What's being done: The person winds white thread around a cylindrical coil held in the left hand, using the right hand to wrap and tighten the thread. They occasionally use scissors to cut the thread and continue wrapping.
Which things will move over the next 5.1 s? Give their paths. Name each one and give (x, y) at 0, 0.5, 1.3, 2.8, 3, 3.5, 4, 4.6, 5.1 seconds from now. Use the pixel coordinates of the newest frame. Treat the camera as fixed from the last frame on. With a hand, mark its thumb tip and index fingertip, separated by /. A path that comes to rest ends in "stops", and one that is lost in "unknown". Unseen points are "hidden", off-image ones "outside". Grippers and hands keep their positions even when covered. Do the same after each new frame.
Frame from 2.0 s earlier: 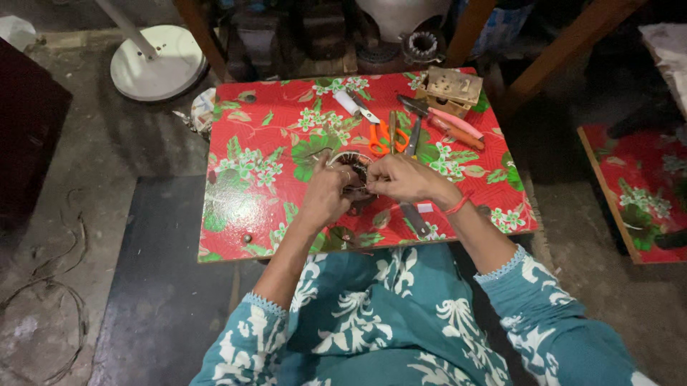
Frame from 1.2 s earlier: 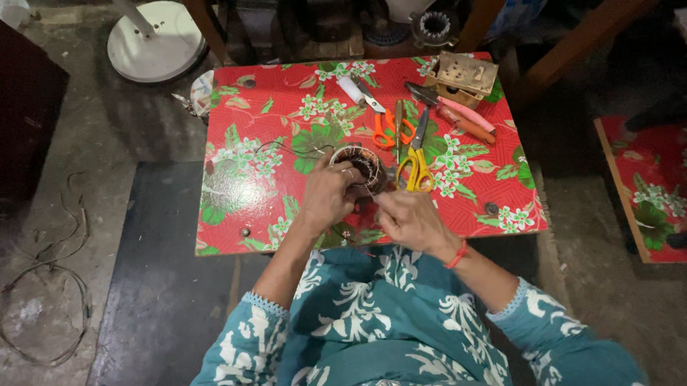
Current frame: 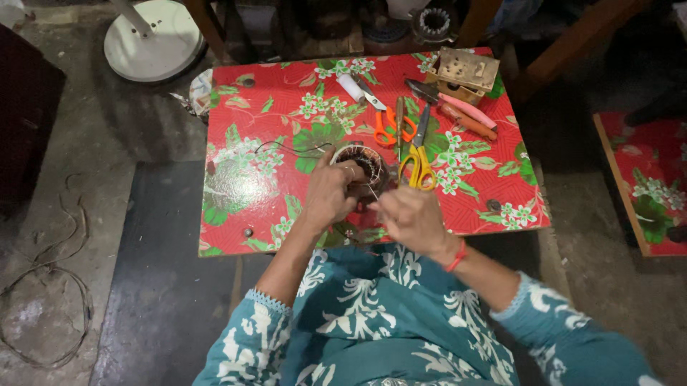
strand of white thread: (374, 193) (375, 193) (395, 198) (403, 190) (403, 187) (405, 188) (402, 190) (388, 194) (386, 194)
left hand: (357, 192)/(363, 182) (364, 182)/(369, 180) (365, 184)/(368, 180) (365, 181)/(365, 179) (363, 181)/(365, 179) (363, 182)/(366, 181) (362, 182)/(367, 180) (371, 181)/(365, 181) (367, 183)/(365, 182)
right hand: (377, 210)/(387, 211) (372, 209)/(380, 201) (444, 188)/(436, 189) (461, 193)/(457, 186) (468, 211)/(466, 185) (458, 200)/(458, 188) (460, 175)/(461, 173) (408, 173)/(415, 173) (404, 177)/(407, 172)

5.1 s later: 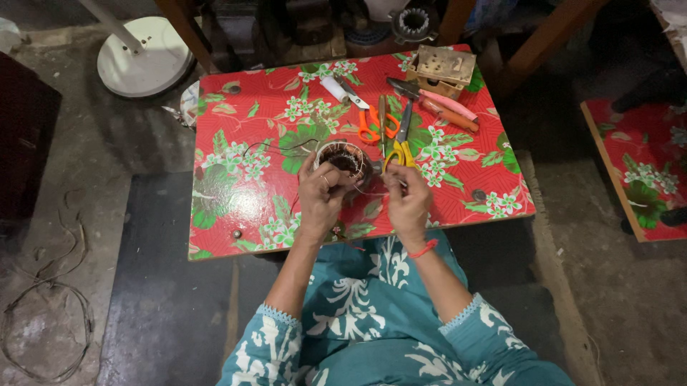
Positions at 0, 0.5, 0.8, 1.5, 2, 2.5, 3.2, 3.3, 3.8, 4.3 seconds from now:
strand of white thread: (371, 194) (368, 197) (365, 193) (366, 192) (365, 192) (355, 191) stops
right hand: (387, 176)/(391, 171) (388, 176)/(393, 173) (380, 190)/(391, 182) (379, 187)/(391, 173) (374, 182)/(388, 171) (361, 184)/(363, 180) (364, 180)/(341, 163) (366, 181)/(342, 167) (363, 185)/(349, 174) (345, 168)/(340, 165)

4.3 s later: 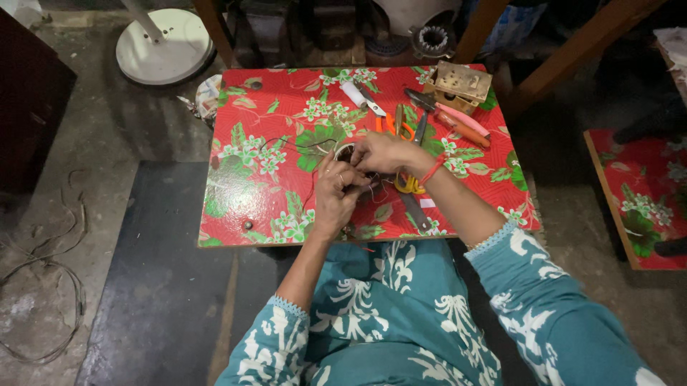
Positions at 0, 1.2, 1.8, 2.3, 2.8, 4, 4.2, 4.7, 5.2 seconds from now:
right hand: (362, 170)/(357, 166) (364, 173)/(359, 165) (360, 179)/(357, 169) (365, 174)/(357, 170) (362, 178)/(362, 172) (389, 182)/(394, 177) (397, 178)/(402, 174) (378, 192)/(385, 182) (370, 213)/(371, 205)

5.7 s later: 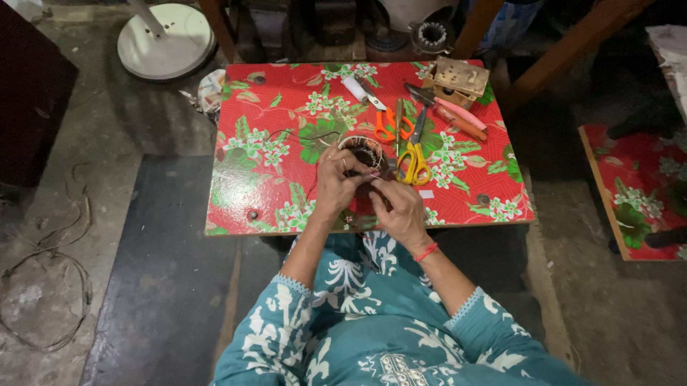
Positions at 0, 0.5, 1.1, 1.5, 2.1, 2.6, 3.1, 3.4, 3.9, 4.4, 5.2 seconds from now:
strand of white thread: (375, 178) (376, 174) (376, 173) (376, 174) (369, 181) (368, 183) (397, 179) (397, 179) (381, 173) (383, 175) (363, 148)
right hand: (372, 192)/(374, 181) (380, 191)/(377, 181) (374, 192)/(377, 184) (374, 190)/(374, 180) (380, 189)/(376, 183) (384, 192)/(379, 186) (426, 197)/(432, 191) (424, 204)/(425, 186) (378, 183)/(386, 171) (393, 184)/(391, 184) (363, 127)/(363, 139)

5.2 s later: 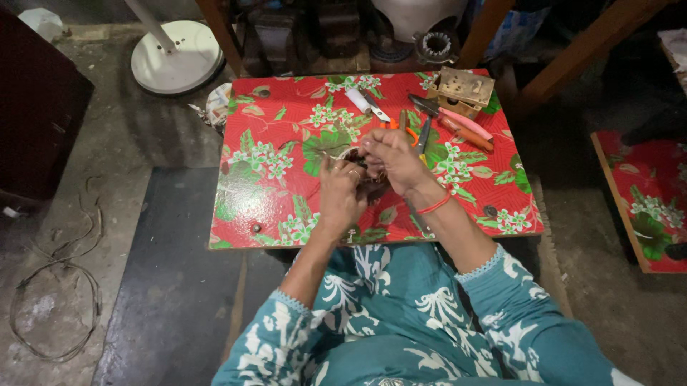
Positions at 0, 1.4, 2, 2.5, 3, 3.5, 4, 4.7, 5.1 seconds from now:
strand of white thread: (365, 162) (379, 168) (399, 184) (407, 193) (391, 192) stops
spool of white thread: (357, 100) (357, 100) (357, 100) (357, 100) (357, 100) (357, 100) (365, 95) (430, 181) (428, 180)
left hand: (365, 187)/(369, 179) (375, 198)/(368, 185) (372, 191)/(373, 187) stops
right hand: (365, 141)/(365, 153) (388, 138)/(387, 150) (431, 180)/(430, 189) (444, 197)/(448, 203) (461, 205)/(461, 208) (392, 109)/(387, 93) (363, 104)/(362, 100) (440, 169)/(433, 172) (428, 186)/(428, 173)

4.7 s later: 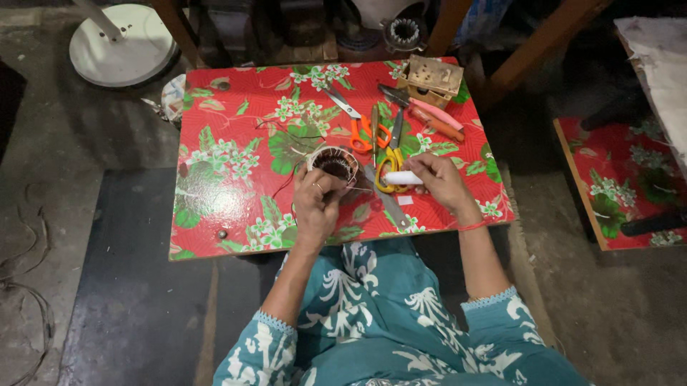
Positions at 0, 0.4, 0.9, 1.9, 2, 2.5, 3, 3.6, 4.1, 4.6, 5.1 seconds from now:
strand of white thread: (362, 190) (361, 191) (362, 189) (360, 189) (360, 189) (361, 189) (355, 186) (353, 176) (364, 196) (370, 194) (354, 184)
spool of white thread: (404, 178) (403, 178) (400, 180) (426, 144) stops
right hand: (413, 166)/(406, 169) (402, 184)/(401, 170) (405, 171)/(408, 171) (381, 179)/(378, 176) (382, 176)/(378, 170) (384, 188)/(382, 178) (366, 188)/(368, 187) (352, 154)/(355, 151) (375, 208)/(376, 197) (382, 207)/(384, 206) (357, 188)/(360, 192)

